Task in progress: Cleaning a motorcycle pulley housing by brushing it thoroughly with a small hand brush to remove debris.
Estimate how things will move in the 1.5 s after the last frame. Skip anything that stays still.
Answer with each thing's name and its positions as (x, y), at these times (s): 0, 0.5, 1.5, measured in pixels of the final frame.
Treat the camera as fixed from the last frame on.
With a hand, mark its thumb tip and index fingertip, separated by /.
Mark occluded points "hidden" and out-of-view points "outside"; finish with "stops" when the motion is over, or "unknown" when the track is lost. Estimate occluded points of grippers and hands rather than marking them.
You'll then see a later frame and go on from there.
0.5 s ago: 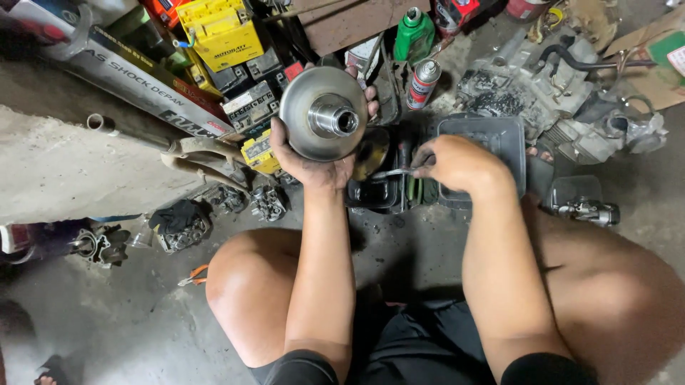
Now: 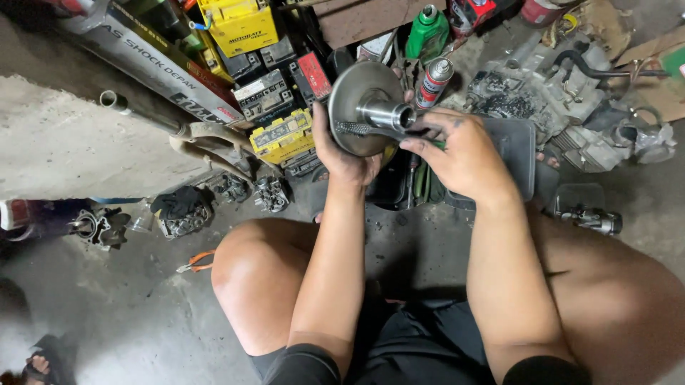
small hand brush: (387, 133) (396, 142) (425, 114)
right hand: (407, 141)/(411, 131) (414, 145)/(413, 136) (439, 129)/(440, 114)

